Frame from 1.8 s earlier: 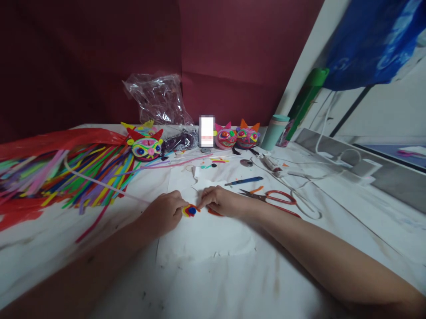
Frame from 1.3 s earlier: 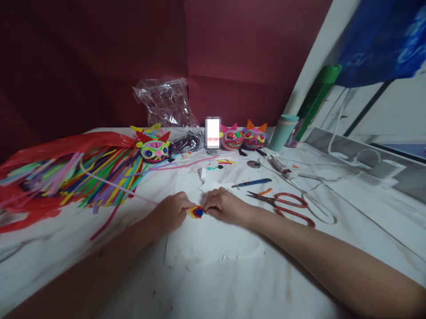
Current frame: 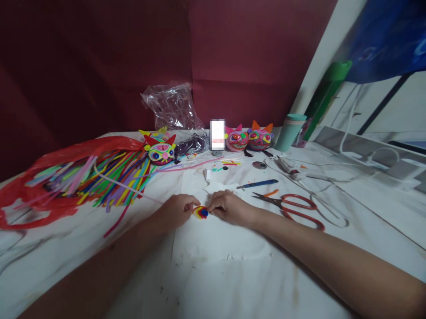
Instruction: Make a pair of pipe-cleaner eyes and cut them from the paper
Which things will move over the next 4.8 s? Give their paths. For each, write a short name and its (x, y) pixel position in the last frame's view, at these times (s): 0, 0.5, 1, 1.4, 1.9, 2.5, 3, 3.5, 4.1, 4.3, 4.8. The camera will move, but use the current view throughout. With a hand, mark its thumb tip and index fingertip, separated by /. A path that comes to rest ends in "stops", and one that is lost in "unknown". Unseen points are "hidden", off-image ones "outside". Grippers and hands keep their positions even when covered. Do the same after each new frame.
white hot glue gun: (284, 165) (284, 165) (284, 165) (284, 165) (284, 165) (292, 164) (259, 184) (253, 204) (247, 220) (248, 219) (251, 215)
left hand: (189, 209)/(200, 208) (189, 212)/(208, 210) stops
right hand: (210, 211)/(207, 215) (212, 211)/(207, 214) (216, 210)/(209, 217) (219, 205)/(211, 206) (298, 156)/(297, 155) (308, 172)/(301, 169) (262, 197)/(253, 202) (257, 216)/(249, 225) (252, 231)/(250, 241) (252, 230)/(248, 239) (255, 226)/(254, 238)

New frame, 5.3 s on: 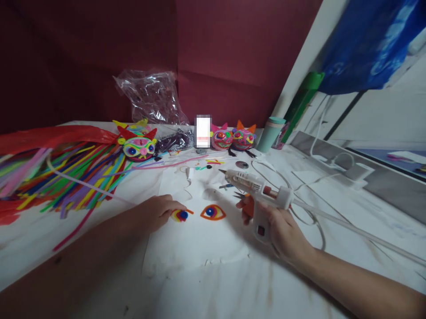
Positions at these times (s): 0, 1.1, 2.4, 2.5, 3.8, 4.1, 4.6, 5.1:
short orange pipe-cleaner piece: (187, 210) (186, 211) (175, 204) stops
white hot glue gun: (260, 190) (229, 219) (228, 221) (227, 216) (203, 210) stops
left hand: (172, 211)/(187, 211) (171, 213)/(189, 212) (159, 211)/(173, 205) (158, 210)/(168, 207) (159, 210)/(164, 213) stops
right hand: (256, 201)/(241, 210) (234, 232)/(231, 246) (232, 235)/(225, 241) (228, 228)/(226, 243) (203, 221)/(210, 237) (203, 221)/(210, 237) (204, 222)/(211, 238) (206, 222)/(210, 238)

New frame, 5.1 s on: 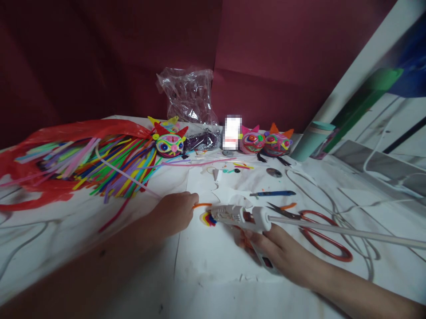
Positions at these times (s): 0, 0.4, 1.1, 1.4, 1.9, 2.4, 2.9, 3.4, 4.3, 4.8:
white hot glue gun: (243, 217) (243, 217) (248, 218) (243, 217) (247, 217) (247, 217) (240, 216) (244, 213) (266, 232) (265, 231)
right hand: (244, 231)/(246, 248) (243, 230)/(245, 247) (249, 232)/(250, 250) (244, 231)/(245, 246) (248, 231)/(251, 249) (248, 230)/(251, 248) (242, 231)/(243, 247) (245, 225)/(243, 243) (271, 247)/(267, 264) (270, 245)/(268, 260)

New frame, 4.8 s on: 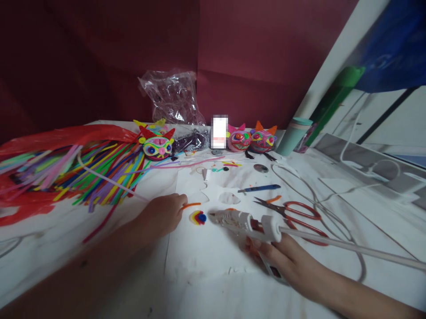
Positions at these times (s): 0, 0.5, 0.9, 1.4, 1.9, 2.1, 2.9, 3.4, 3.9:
short orange pipe-cleaner piece: (192, 205) (192, 204) (191, 205) (192, 205) (191, 205) (192, 205) (192, 204) (191, 204) (201, 200)
white hot glue gun: (249, 225) (246, 227) (247, 226) (247, 226) (247, 226) (247, 226) (263, 201) (269, 190) (268, 193)
left hand: (178, 210)/(183, 211) (178, 209)/(183, 211) (178, 210)/(184, 211) (177, 210)/(183, 212) (177, 210)/(183, 211) (177, 211)/(183, 212) (178, 209)/(184, 210) (175, 207)/(182, 210) (187, 203)/(195, 207)

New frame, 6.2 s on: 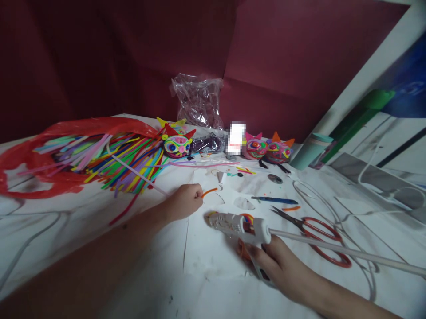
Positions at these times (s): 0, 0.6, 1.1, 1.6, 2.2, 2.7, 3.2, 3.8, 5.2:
white hot glue gun: (242, 227) (315, 189) (288, 204) (245, 225) (241, 226) (241, 226) (241, 227) (241, 227) (296, 182)
right hand: (244, 242)/(247, 258) (310, 205)/(280, 205) (286, 225)/(268, 228) (245, 237)/(248, 261) (243, 240)/(247, 259) (242, 241)/(252, 259) (241, 240)/(252, 259) (240, 241)/(250, 258) (292, 201)/(289, 188)

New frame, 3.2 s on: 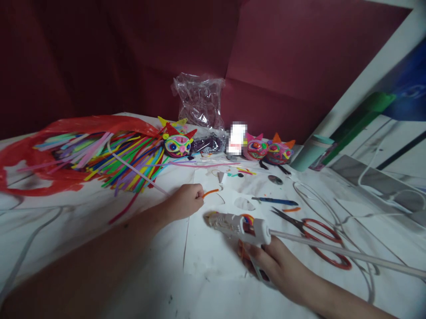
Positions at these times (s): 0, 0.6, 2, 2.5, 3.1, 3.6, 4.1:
short orange pipe-cleaner piece: (210, 191) (211, 192) (210, 192) (218, 190) (219, 206) (218, 209) (217, 210)
white hot glue gun: (242, 227) (242, 227) (297, 183) (287, 197) (293, 194) stops
left hand: (200, 201)/(200, 203) (200, 201)/(200, 203) (202, 200)/(202, 203) (208, 194)/(208, 197) (207, 205)/(211, 210) (204, 207)/(210, 211) (203, 208)/(210, 214)
right hand: (242, 241)/(252, 259) (241, 241)/(251, 258) (294, 202)/(290, 189) (306, 207)/(296, 201) (232, 214)/(224, 216) (228, 213)/(222, 218) (227, 215)/(220, 219)

